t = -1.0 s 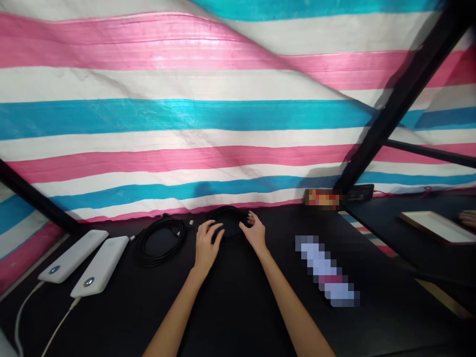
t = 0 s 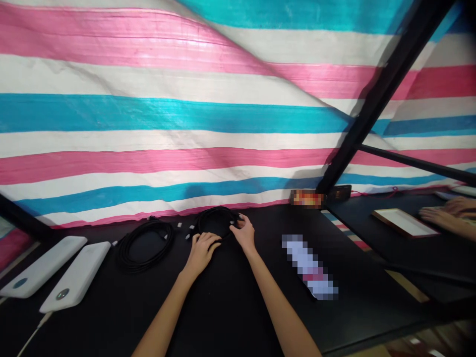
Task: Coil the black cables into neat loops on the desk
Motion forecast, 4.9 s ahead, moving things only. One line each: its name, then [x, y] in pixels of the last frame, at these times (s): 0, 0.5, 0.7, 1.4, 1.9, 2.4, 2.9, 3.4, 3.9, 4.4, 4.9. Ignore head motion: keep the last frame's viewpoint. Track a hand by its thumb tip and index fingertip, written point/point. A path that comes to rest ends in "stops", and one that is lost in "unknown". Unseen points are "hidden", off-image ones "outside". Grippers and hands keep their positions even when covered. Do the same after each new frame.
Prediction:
left hand: [218, 243]/[222, 240] [219, 244]/[223, 241] [218, 243]/[223, 241] [211, 244]/[218, 233] [201, 234]/[197, 224] [203, 234]/[191, 225] [204, 236]/[195, 231] [202, 236]/[197, 228] [202, 233]/[200, 227] [209, 238]/[212, 232] [199, 240]/[204, 232]

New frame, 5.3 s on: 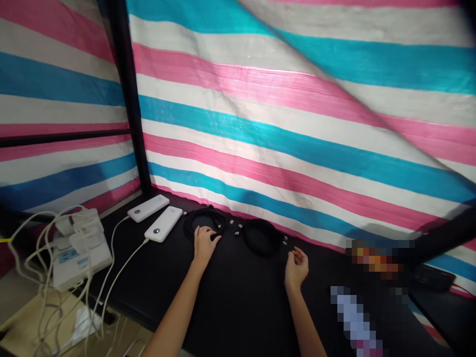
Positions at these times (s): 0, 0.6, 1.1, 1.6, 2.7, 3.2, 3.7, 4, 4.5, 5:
black cable: [205, 223] [206, 204] [234, 298] [229, 314] [230, 339] [253, 334] outside outside [237, 348] outside
left hand: [218, 234]/[218, 234] [202, 208]/[203, 204] [222, 308]/[223, 295] outside [207, 297]/[208, 286] [194, 302]/[184, 286] outside/[242, 312] outside/[253, 331] outside outside
right hand: [291, 252]/[295, 249] [291, 265]/[296, 261] [275, 295]/[266, 288] [263, 313]/[258, 301] [261, 346]/[260, 354] outside outside outside outside outside

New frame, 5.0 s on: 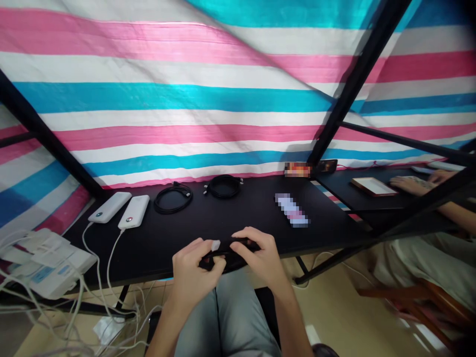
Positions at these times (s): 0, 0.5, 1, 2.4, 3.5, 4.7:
black cable: [227, 253] [233, 265] [213, 260] [214, 253] [209, 219] [232, 225]
left hand: [214, 253]/[221, 252] [226, 255]/[234, 249] [168, 233]/[172, 234] [199, 237]/[197, 223] [204, 233]/[221, 222] [182, 217]/[181, 225]
right hand: [231, 240]/[230, 241] [262, 221]/[257, 232] [274, 221]/[264, 231] [264, 222]/[261, 221] [223, 257]/[211, 252] [305, 218]/[300, 214]

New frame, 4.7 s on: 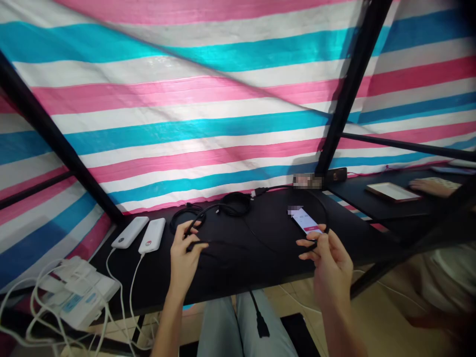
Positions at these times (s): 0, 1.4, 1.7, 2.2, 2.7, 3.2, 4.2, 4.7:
black cable: [249, 243] [248, 270] [245, 267] [231, 268] [268, 242] [285, 230] [284, 270] [275, 261]
left hand: [201, 238]/[200, 246] [139, 234]/[145, 241] [177, 240]/[172, 244] [225, 264]/[216, 266] [244, 268]/[246, 278] [226, 235]/[231, 237] [239, 252]/[248, 254] [210, 249]/[218, 248]
right hand: [320, 232]/[315, 228] [407, 260]/[399, 248] [347, 246]/[339, 234] [247, 255]/[239, 241] [312, 234]/[306, 226] [348, 246]/[341, 230] [346, 254]/[315, 241] [385, 237]/[359, 229]

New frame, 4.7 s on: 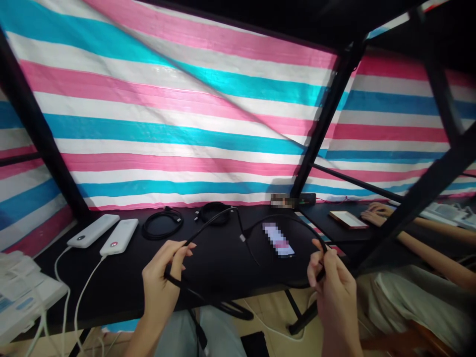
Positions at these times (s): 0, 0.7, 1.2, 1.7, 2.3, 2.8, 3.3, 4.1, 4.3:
black cable: [242, 263] [226, 277] [212, 295] [202, 299] [226, 276] [237, 280] [222, 274] [216, 290] [213, 282]
left hand: [184, 247]/[192, 248] [221, 259]/[216, 264] [212, 289]/[199, 278] [185, 298]/[175, 295] [125, 269]/[139, 270] [205, 283]/[193, 286] [207, 278]/[203, 284] [213, 270]/[215, 255] [214, 266]/[217, 255]
right hand: [329, 248]/[313, 241] [233, 285]/[227, 280] [223, 308]/[229, 309] [246, 288]/[247, 305] [347, 266]/[337, 270] [287, 256]/[282, 240] [251, 269]/[240, 256] [214, 303]/[208, 296] [221, 294]/[229, 243]

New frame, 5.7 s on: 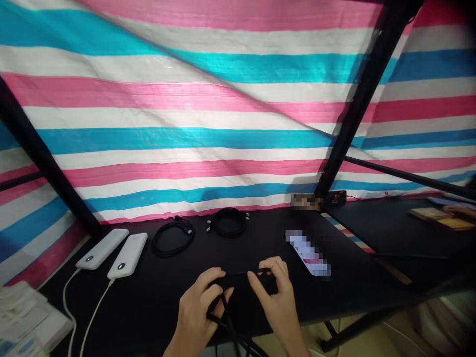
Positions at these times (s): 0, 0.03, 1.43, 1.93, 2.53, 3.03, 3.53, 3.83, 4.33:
black cable: [237, 293] [236, 294] [246, 326] [245, 317] [241, 320] [249, 315] [257, 286] [238, 299] [266, 312]
left hand: [224, 293]/[225, 291] [221, 295]/[222, 296] [240, 289]/[245, 254] [238, 269]/[242, 256] [242, 285]/[241, 282] [242, 307]/[242, 301] [240, 284]/[235, 259] [265, 342]/[258, 329] [158, 291]/[180, 291]
right hand: [251, 274]/[257, 277] [254, 272]/[259, 276] [266, 308]/[260, 311] [246, 344]/[242, 309] [247, 331]/[240, 325] [261, 311]/[260, 312] [288, 288]/[296, 320] [253, 308]/[244, 287] [325, 284]/[314, 294]

